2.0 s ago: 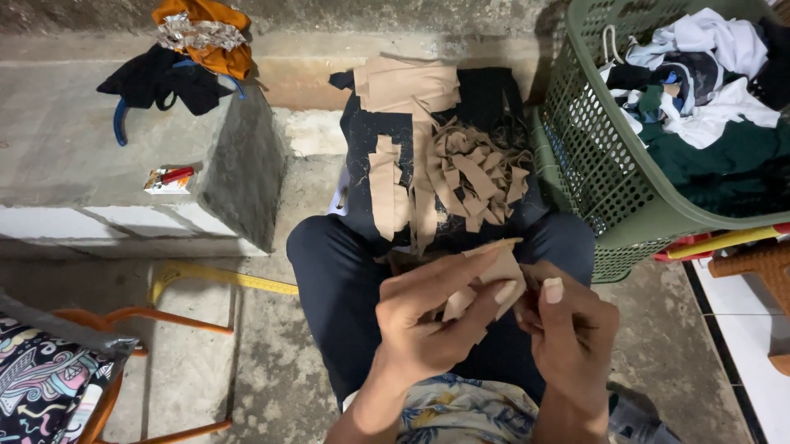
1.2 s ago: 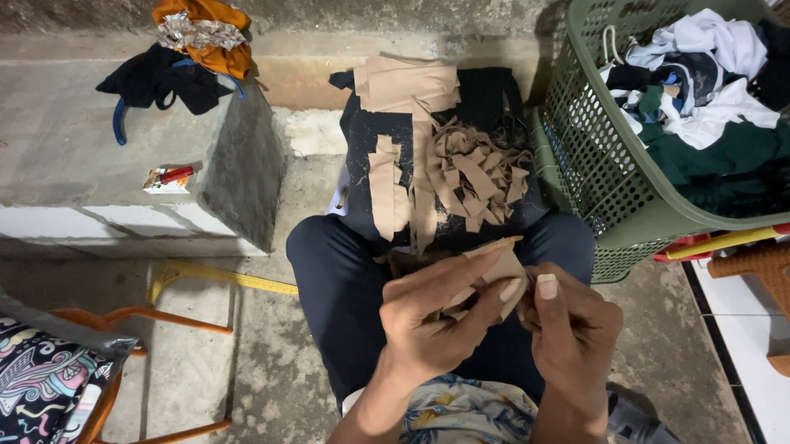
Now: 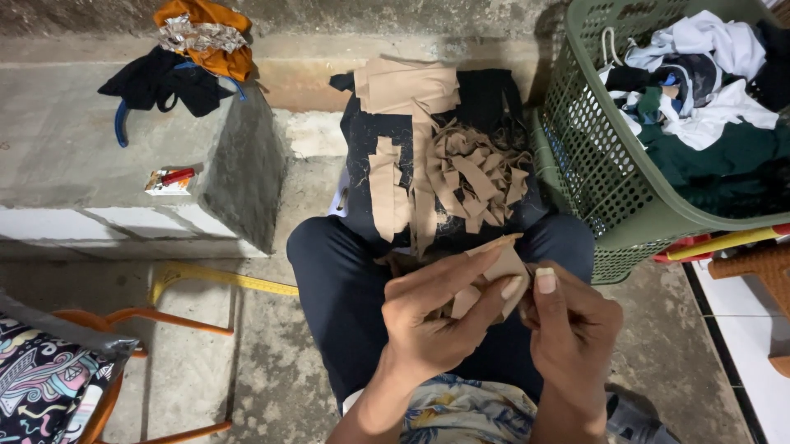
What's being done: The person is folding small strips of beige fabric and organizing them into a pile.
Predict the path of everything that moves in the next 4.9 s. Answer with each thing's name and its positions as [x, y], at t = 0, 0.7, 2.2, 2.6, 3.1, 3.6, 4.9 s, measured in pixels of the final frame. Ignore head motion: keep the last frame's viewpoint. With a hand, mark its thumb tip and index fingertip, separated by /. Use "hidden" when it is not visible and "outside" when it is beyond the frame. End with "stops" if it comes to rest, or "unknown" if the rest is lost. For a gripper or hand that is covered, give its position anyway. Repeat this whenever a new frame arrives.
small red-handled seam ripper: hidden [555, 300] [554, 300] [582, 292] [580, 292] [573, 291] [573, 312]
left hand: [506, 289]/[493, 247] [507, 298]/[498, 252] [503, 302]/[496, 266] [508, 310]/[497, 262] [502, 298]/[487, 243] [503, 308]/[488, 243] [508, 297]/[508, 252]
right hand: [547, 280]/[525, 311] [528, 287]/[521, 293] [580, 288]/[525, 265] [544, 282]/[539, 285] [551, 273]/[541, 269] [538, 280]/[525, 267] [607, 292]/[548, 263]

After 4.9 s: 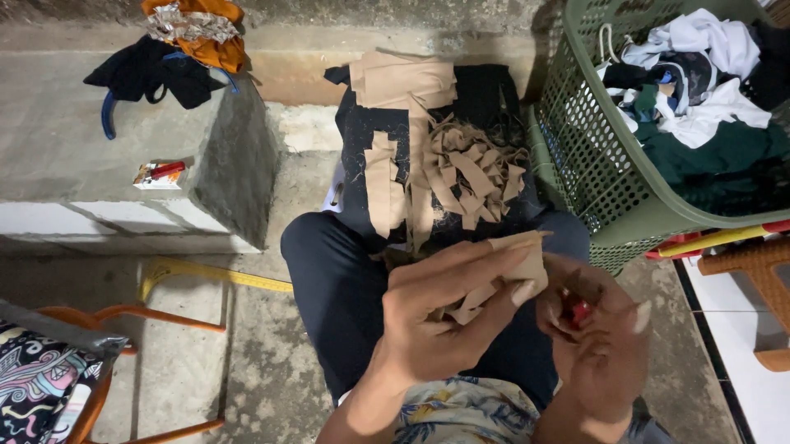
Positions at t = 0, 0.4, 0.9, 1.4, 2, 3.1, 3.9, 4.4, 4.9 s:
beige fabric strip: [523, 268] [527, 277] stops
small red-handled seam ripper: [576, 311] [561, 303] [557, 297] [556, 297] [555, 297] [559, 298] hidden hidden hidden
left hand: [515, 296]/[517, 250] [525, 304]/[517, 265] [519, 304]/[516, 268] [517, 306]/[516, 271] [519, 305]/[512, 270] [517, 309]/[510, 275] [522, 311]/[513, 271] stops
right hand: [612, 290]/[551, 262] [588, 301]/[546, 281] [575, 305]/[542, 310] [571, 308]/[546, 302] [568, 308]/[551, 291] [581, 307]/[544, 316] [573, 305]/[549, 337] [572, 305]/[546, 319] [570, 302]/[544, 307]

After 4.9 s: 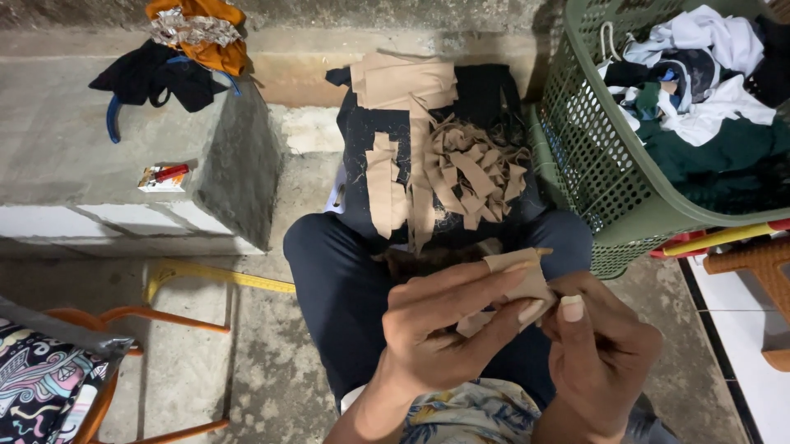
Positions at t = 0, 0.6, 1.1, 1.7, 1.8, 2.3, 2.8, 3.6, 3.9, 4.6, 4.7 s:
small red-handled seam ripper: hidden hidden [561, 303] [594, 300] [589, 305] [553, 298] hidden hidden hidden hidden hidden
right hand: [570, 304]/[544, 308] [569, 302]/[544, 307] [580, 311]/[558, 287] [579, 292]/[568, 282] [619, 292]/[558, 255] [572, 304]/[541, 293] [565, 301]/[541, 290] [563, 301]/[541, 290] [566, 304]/[542, 318] [567, 301]/[546, 290] [565, 301]/[543, 302]

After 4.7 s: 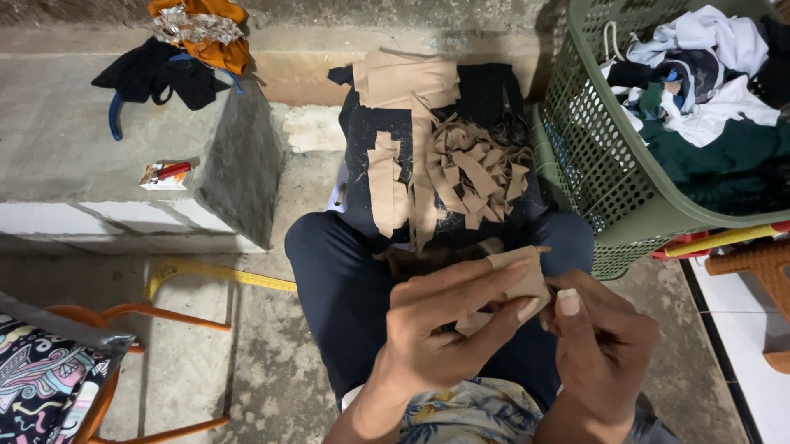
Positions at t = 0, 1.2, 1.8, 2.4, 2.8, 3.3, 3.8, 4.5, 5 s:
beige fabric strip: [527, 281] [526, 283] [530, 282] [531, 281] [530, 280] [530, 279] [530, 281] [503, 263] [513, 270]
small red-handled seam ripper: hidden [556, 296] hidden hidden hidden hidden [562, 295] [564, 310] hidden
left hand: [520, 309]/[516, 268] [520, 313]/[515, 269] [528, 314]/[520, 272] [527, 312]/[522, 266] [525, 310]/[523, 264] [527, 311]/[526, 265] [527, 311]/[521, 269] [509, 288]/[503, 252] [516, 299]/[504, 263]
right hand: [567, 302]/[545, 302] [573, 301]/[541, 311] [570, 295]/[544, 331] [572, 294]/[546, 279] [571, 290]/[537, 301] [570, 294]/[543, 278] [567, 310]/[549, 282] [589, 313]/[538, 258] [556, 299]/[526, 305]

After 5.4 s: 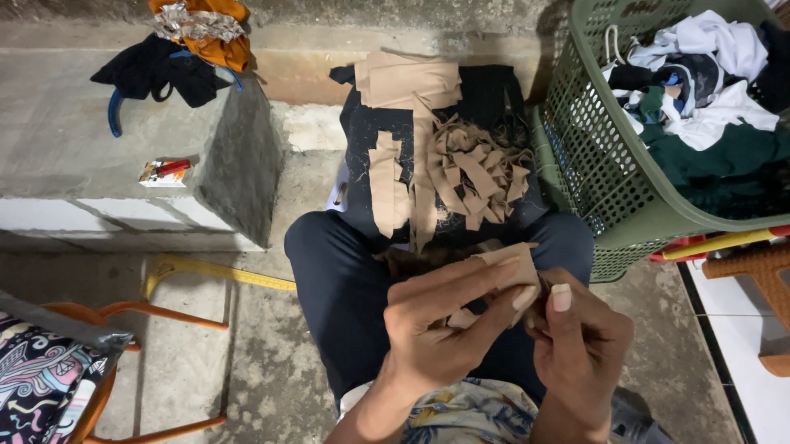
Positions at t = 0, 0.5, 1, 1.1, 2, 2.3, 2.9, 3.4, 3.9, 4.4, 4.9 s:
right hand: [560, 295]/[525, 290] [557, 292]/[522, 288] [558, 290]/[524, 306] [558, 291]/[525, 308] [557, 289]/[525, 289] [558, 291]/[522, 290] [558, 290]/[526, 286] [558, 289]/[525, 302] [559, 288]/[529, 282] [560, 286]/[522, 291] [560, 286]/[525, 292]

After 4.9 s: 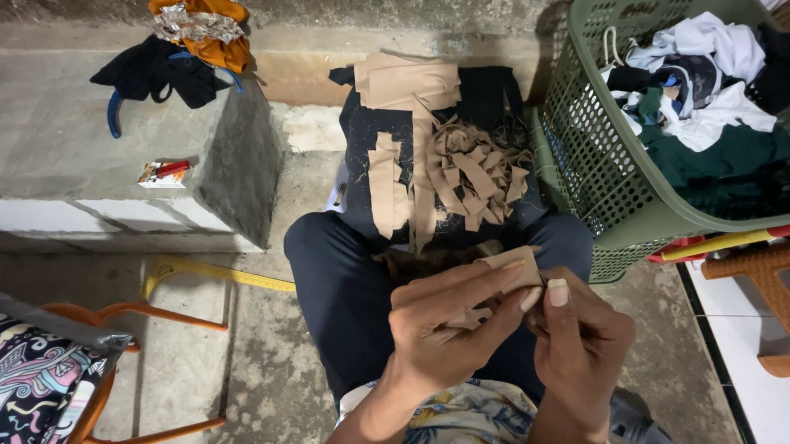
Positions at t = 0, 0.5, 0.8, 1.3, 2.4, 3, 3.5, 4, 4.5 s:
left hand: [524, 304]/[514, 265] [521, 304]/[511, 267] [523, 301]/[510, 267] [523, 315]/[522, 281] [520, 315]/[512, 276] stops
right hand: [558, 287]/[524, 292] [558, 289]/[525, 304] [568, 287]/[538, 291] [550, 302]/[542, 303] [568, 301]/[529, 311] [562, 291]/[535, 327] [565, 288]/[538, 327] [564, 289]/[546, 334] [579, 290]/[540, 303]

